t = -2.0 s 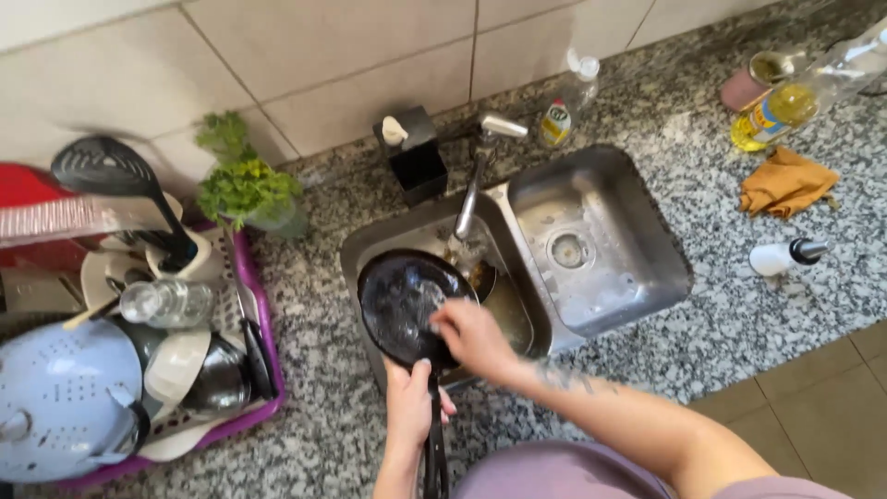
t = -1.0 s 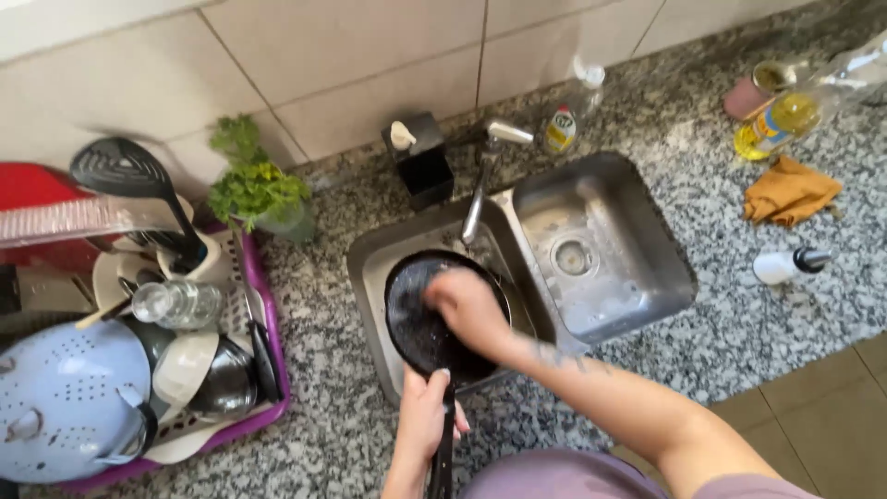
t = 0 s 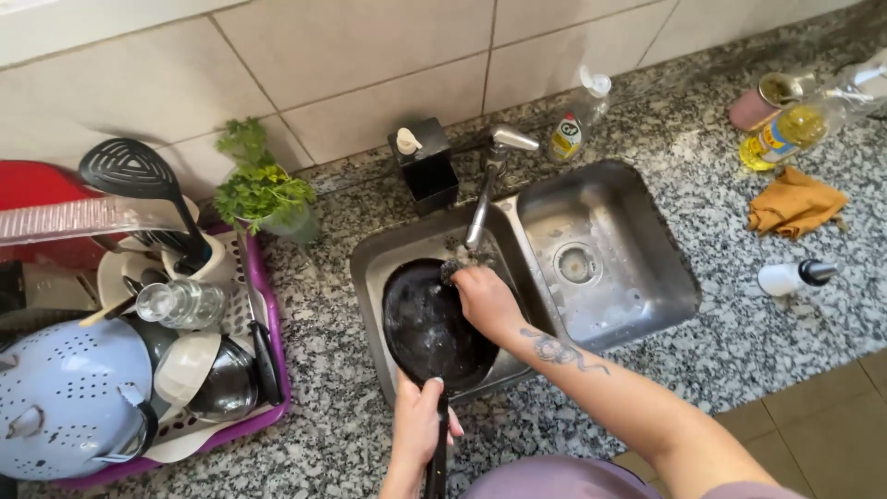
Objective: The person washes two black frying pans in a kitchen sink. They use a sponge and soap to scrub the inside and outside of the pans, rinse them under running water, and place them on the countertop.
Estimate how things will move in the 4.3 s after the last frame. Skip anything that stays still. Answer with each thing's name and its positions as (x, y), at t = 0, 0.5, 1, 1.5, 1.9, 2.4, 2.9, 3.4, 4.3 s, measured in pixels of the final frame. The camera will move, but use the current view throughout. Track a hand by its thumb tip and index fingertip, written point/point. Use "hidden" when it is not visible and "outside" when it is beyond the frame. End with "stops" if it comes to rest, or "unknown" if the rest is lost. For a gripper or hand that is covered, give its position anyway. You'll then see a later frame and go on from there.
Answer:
black frying pan: (438, 326) (433, 308) (423, 294) (397, 308) (449, 299) (440, 295) (423, 295) (452, 317) (429, 293)
steel wool scourer: (453, 272) (459, 267) (470, 323) (461, 291) (451, 261) (414, 302) (452, 302) (414, 277) (465, 283)
left hand: (437, 377)/(430, 359) (428, 364)/(420, 356) (415, 349)/(401, 336) (394, 363)/(374, 332) (444, 350)/(436, 325) (438, 350)/(426, 325) (425, 350)/(415, 337) (438, 365)/(436, 347) (423, 330)/(413, 319)
right hand: (459, 281)/(453, 279) (472, 287)/(466, 283) (484, 340)/(478, 336) (509, 360)/(510, 360) (451, 276)/(443, 264) (432, 310)/(424, 300) (465, 307)/(455, 304) (445, 284)/(418, 279) (474, 306)/(462, 306)

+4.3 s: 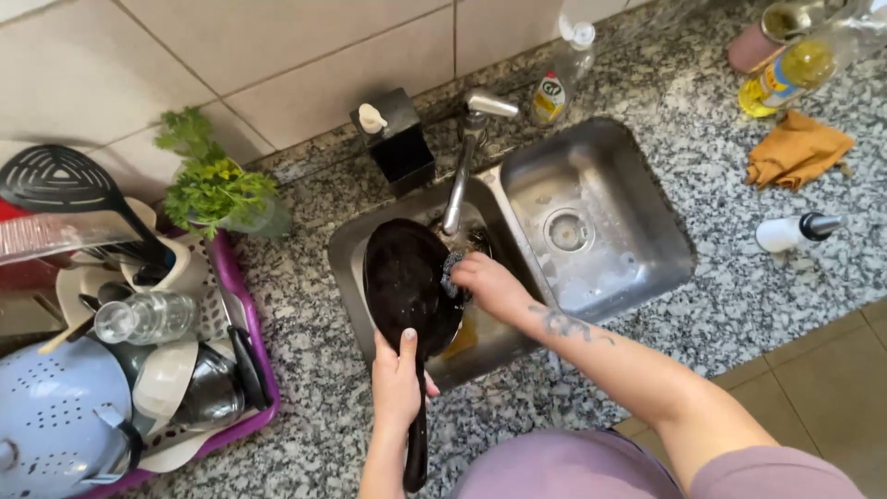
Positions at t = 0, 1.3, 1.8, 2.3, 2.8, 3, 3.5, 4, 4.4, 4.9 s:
black frying pan: (413, 290) (419, 291) (414, 296) (417, 298) (421, 299) (409, 303) (405, 297) (410, 282) (444, 274) (449, 257)
steel wool scourer: (453, 272) (455, 272) (449, 300) (448, 314) (451, 269) (466, 246) (446, 311) (469, 317) hidden hidden
left hand: (408, 331)/(399, 318) (420, 335)/(414, 327) (416, 334)/(412, 328) (420, 334)/(406, 324) (422, 337)/(417, 338) (411, 343)/(406, 340) (410, 339)/(400, 328) (414, 321)/(393, 316) (427, 309)/(452, 320) (433, 299)/(448, 299)
right hand: (465, 294)/(452, 296) (472, 286)/(458, 280) (464, 306)/(454, 301) (464, 312)/(453, 304) (465, 279)/(456, 276) (461, 249)/(451, 234) (454, 319)/(450, 309) (472, 308)/(467, 304) (454, 118)/(474, 95) (453, 120)/(474, 96)

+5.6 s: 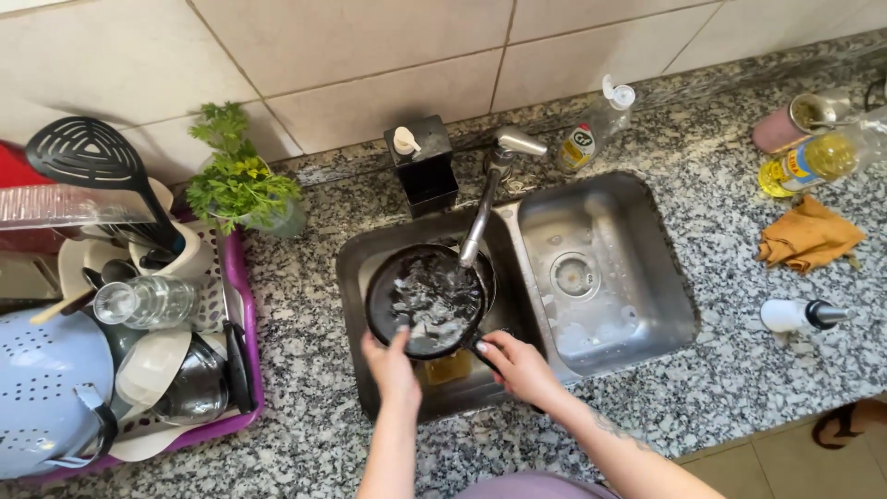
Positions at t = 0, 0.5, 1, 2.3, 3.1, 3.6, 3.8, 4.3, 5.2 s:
black frying pan: (425, 301) (420, 303) (434, 286) (450, 304) (368, 279) (453, 310) (455, 304) (497, 314) (710, 160)
left hand: (403, 331)/(382, 321) (489, 289)/(467, 262) (422, 333)/(432, 325) (489, 262)/(479, 242) (294, 297)/(308, 300) (402, 322)/(407, 313) (399, 305)/(395, 287) (438, 355)/(430, 339) (427, 360)/(409, 348)
right hand: (483, 350)/(479, 351) (487, 360)/(486, 332) (521, 332)/(501, 302) (525, 351)/(519, 321) (436, 302)/(445, 289) (525, 285)/(513, 269) (548, 324)/(541, 302) (584, 379)/(573, 343) (710, 236)/(733, 220)

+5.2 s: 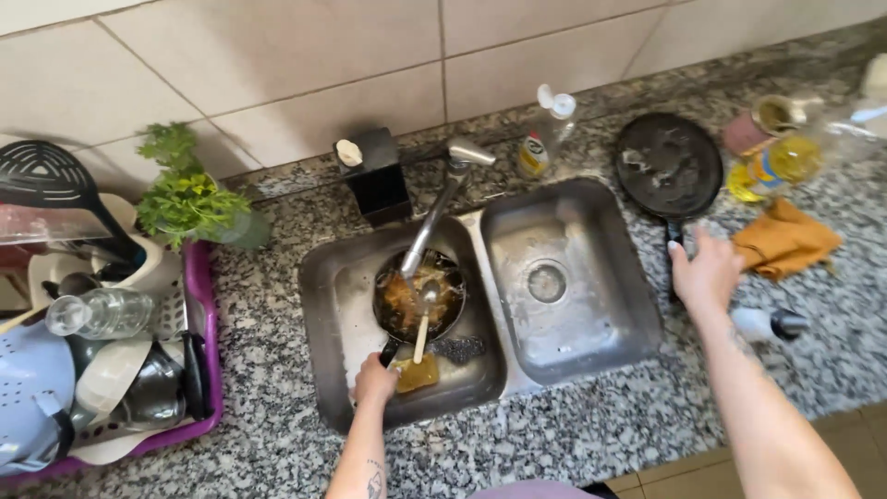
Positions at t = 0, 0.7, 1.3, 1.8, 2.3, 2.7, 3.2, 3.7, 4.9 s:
small black pan with worn silver center: (419, 295) (352, 283) (405, 344) (392, 345) (388, 330) (393, 337) (387, 335) (388, 339) (401, 313)
steel wool scourer: (462, 349) (455, 371) (394, 314) (390, 308) (378, 321) (404, 289) (407, 279) (394, 309) (396, 297)
left hand: (396, 368)/(380, 356) (349, 349)/(341, 338) (408, 387)/(421, 398) (403, 387)/(409, 374) (401, 378)/(407, 382) (405, 382)/(410, 384) (406, 381)/(410, 406) (407, 382)/(412, 391) (410, 359)/(413, 360)
right hand: (671, 244)/(694, 227) (464, 373)/(461, 364) (396, 332)/(396, 323) (400, 310)/(392, 306) (383, 307)/(386, 312) (404, 299)/(401, 301) (406, 291)/(412, 300) (392, 295)/(397, 296) (402, 309)/(400, 306)

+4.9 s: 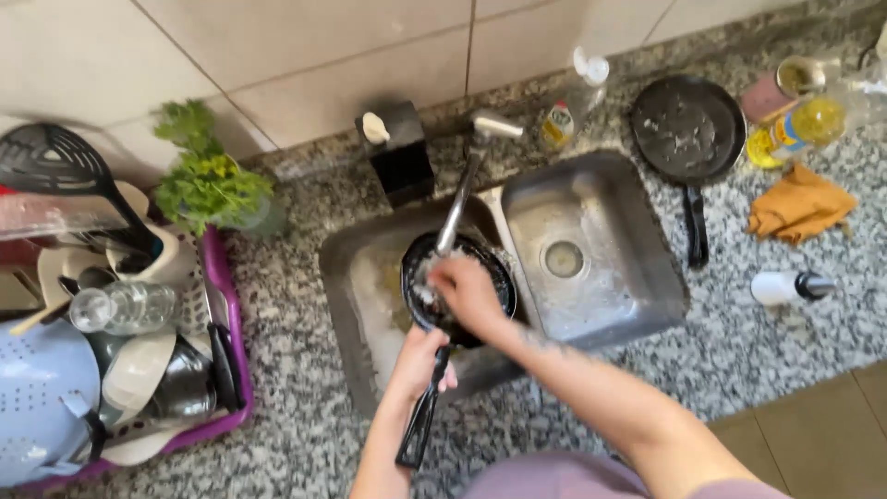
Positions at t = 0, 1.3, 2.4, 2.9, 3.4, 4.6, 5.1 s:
small black pan with worn silver center: (457, 287) (453, 296) (450, 293) (461, 285) (453, 266) (460, 267) (432, 275)
steel wool scourer: (427, 279) (423, 305) (424, 305) (439, 300) (437, 301) (443, 299) (460, 267)
left hand: (447, 340)/(448, 341) (442, 352)/(448, 369) (440, 349)/(443, 361) (451, 335)/(452, 336) (446, 317)/(445, 307) (451, 324)/(453, 329) (434, 332)/(438, 330)
right hand: (433, 290)/(431, 287) (425, 305)/(424, 305) (428, 305)/(421, 307) (435, 298)/(434, 298) (433, 292)/(434, 290) (440, 296)/(441, 297) (463, 279)/(460, 277)

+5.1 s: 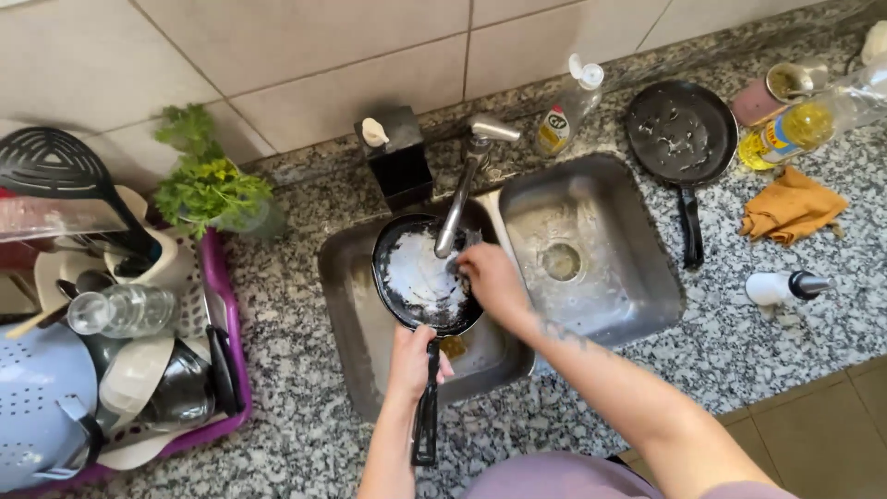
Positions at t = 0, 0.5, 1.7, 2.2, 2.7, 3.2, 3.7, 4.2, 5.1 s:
small black pan with worn silver center: (428, 274) (421, 279) (428, 295) (441, 301) (429, 297) (446, 306) (412, 292) (404, 291) (442, 301)
steel wool scourer: (456, 266) (454, 290) (434, 274) (447, 254) (429, 247) (443, 259) (446, 299) (439, 304) (456, 254)
left hand: (431, 331)/(434, 329) (432, 339)/(427, 315) (440, 352)/(440, 343) (445, 359)/(439, 335) (436, 357)/(436, 344) (445, 361)/(443, 340) (418, 347)/(415, 326) (410, 348)/(410, 335) (439, 357)/(439, 336)
right hand: (460, 278)/(456, 276) (460, 286)/(457, 285) (443, 268)/(441, 268) (451, 255)/(443, 254) (435, 255)/(436, 253) (433, 253)/(435, 249) (450, 298)/(447, 297) (445, 307)/(441, 310) (466, 266)/(458, 266)

